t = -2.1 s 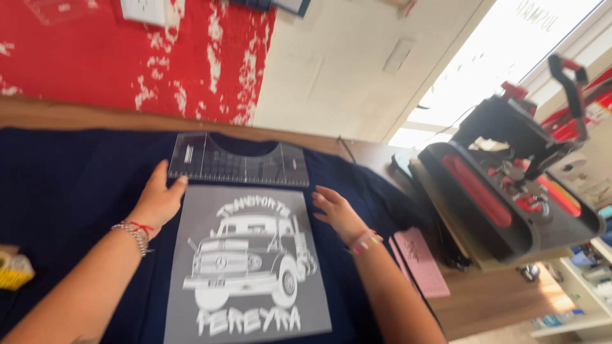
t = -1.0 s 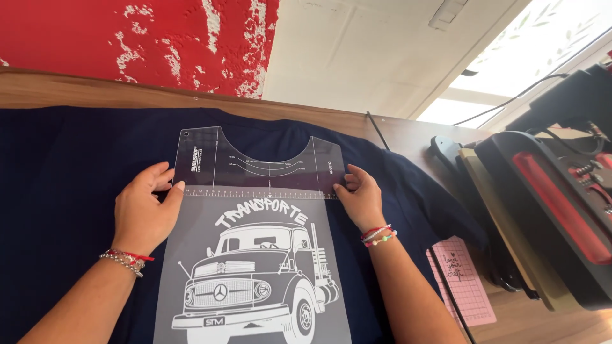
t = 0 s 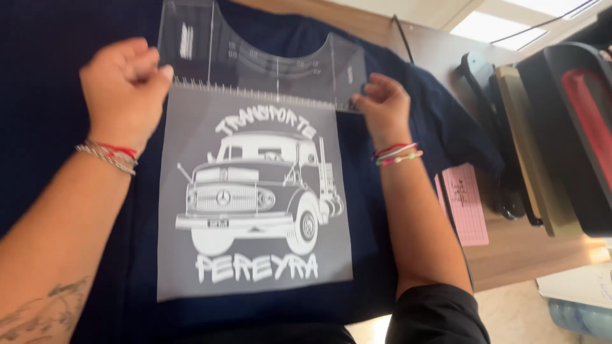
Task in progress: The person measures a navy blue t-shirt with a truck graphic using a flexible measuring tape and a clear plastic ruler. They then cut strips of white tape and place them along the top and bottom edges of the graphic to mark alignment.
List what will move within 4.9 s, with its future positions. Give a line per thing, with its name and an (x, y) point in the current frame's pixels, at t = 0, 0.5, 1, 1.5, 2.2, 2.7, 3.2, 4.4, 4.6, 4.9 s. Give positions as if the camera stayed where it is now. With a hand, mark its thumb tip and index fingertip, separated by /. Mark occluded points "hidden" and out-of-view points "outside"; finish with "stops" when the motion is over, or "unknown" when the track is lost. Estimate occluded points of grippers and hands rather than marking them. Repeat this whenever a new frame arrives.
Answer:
clear plastic t-shirt ruler: (271, 74) (260, 236) (259, 251) (255, 252) (254, 253) (253, 250) (254, 251) (257, 241) stops
left hand: (170, 67)/(150, 45) (124, 281)/(118, 243) (125, 307)/(123, 269) (132, 306)/(126, 270) (132, 306)/(123, 275) (129, 302)/(120, 273) (134, 302)/(122, 273) (143, 287)/(132, 253) stops
right hand: (354, 95)/(371, 75) (362, 241)/(383, 207) (358, 261)/(381, 229) (352, 262)/(382, 231) stops

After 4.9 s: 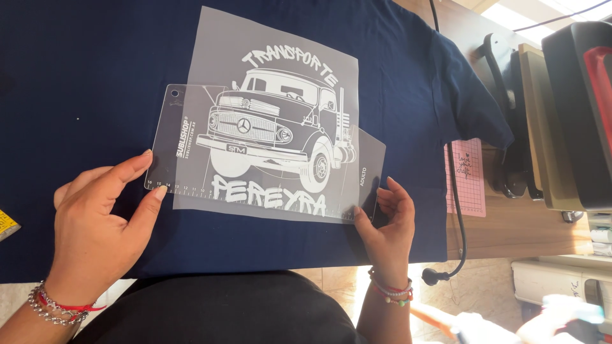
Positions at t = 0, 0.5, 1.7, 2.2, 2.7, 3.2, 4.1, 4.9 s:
clear plastic t-shirt ruler: (270, 169) (269, 175) (268, 176) (268, 177) (272, 173) (272, 174) (216, 175) outside
left hand: (157, 193)/(149, 158) (153, 206)/(145, 169) (151, 205)/(144, 171) (150, 205)/(143, 173) (146, 201)/(137, 164) (149, 199)/(142, 166) (73, 175)/(85, 151) (21, 79)/(2, 47)
right hand: (355, 209)/(388, 182) (356, 210)/(388, 180) (355, 209)/(388, 179) (354, 211)/(387, 180) (361, 208)/(393, 178) (358, 209)/(390, 180) (399, 218)/(419, 192) (423, 213)/(433, 209)

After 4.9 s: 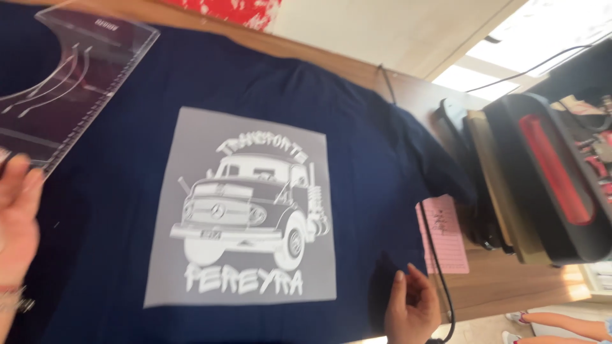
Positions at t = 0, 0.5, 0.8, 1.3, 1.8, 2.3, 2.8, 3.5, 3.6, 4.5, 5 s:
clear plastic t-shirt ruler: (72, 100) (81, 94) (81, 94) (81, 94) (81, 94) (79, 116) (208, 79) (266, 129) stops
right hand: (402, 273)/(412, 267) (391, 264)/(400, 258) (388, 264)/(396, 257) (391, 264)/(397, 259) (247, 109)/(231, 97) (131, 7)/(138, 10) (317, 88)/(315, 73) (328, 146)/(346, 136) (327, 146)/(344, 139) (325, 148)/(352, 132) (325, 147)/(352, 132)

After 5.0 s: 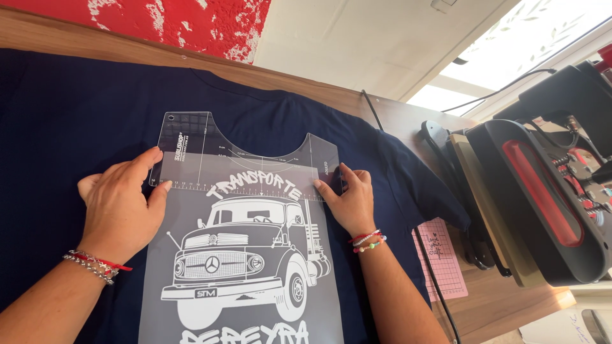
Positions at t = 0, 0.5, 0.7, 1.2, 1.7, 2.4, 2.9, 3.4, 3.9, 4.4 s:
clear plastic t-shirt ruler: (252, 173) (254, 173) (255, 176) (242, 278) (235, 286) (235, 283) (237, 282) (231, 286) (234, 286) (238, 284)
left hand: (163, 186)/(160, 155) (162, 181)/(153, 149) (157, 179)/(143, 152) outside/(85, 297) outside/(90, 318) outside/(92, 314) outside/(90, 316) outside/(84, 318) outside/(88, 319) outside/(95, 318)
right hand: (316, 185)/(341, 166) (327, 181)/(345, 167) (337, 184)/(344, 170) (342, 288)/(353, 259) (334, 300)/(349, 269) (332, 305)/(347, 271) stops

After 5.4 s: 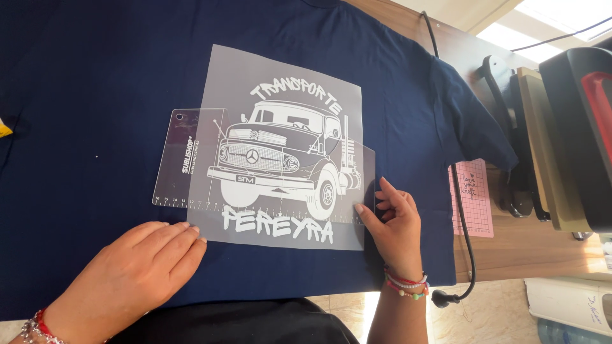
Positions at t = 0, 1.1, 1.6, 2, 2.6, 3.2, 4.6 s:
clear plastic t-shirt ruler: (271, 182) (272, 179) (272, 180) (270, 178) (282, 167) (95, 56) outside
left hand: (177, 248)/(198, 241) (184, 247)/(198, 242) (177, 217)/(180, 177) (153, 182)/(144, 145) (90, 204)/(108, 156) outside outside
right hand: (359, 209)/(380, 179) (360, 206)/(381, 178) (359, 207)/(380, 178) (372, 209)/(384, 184) (392, 184)/(392, 142) (114, 125)/(122, 106) outside

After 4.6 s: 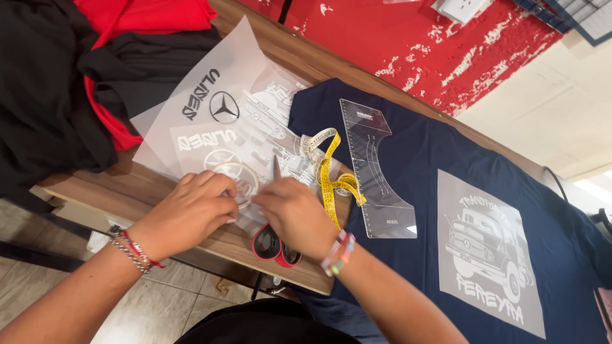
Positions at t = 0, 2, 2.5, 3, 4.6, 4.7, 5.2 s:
red and black scissors: (277, 220) (277, 220) (277, 220) (275, 228) (291, 237) (291, 234) (391, 280)
strip of white tape: hidden hidden hidden (115, 328) hidden (131, 294) outside
right hand: (258, 212)/(253, 202) (237, 230)/(235, 196) (241, 181)/(223, 162) (261, 248)/(281, 215) (293, 264)/(307, 234) (304, 261)/(309, 238) outside

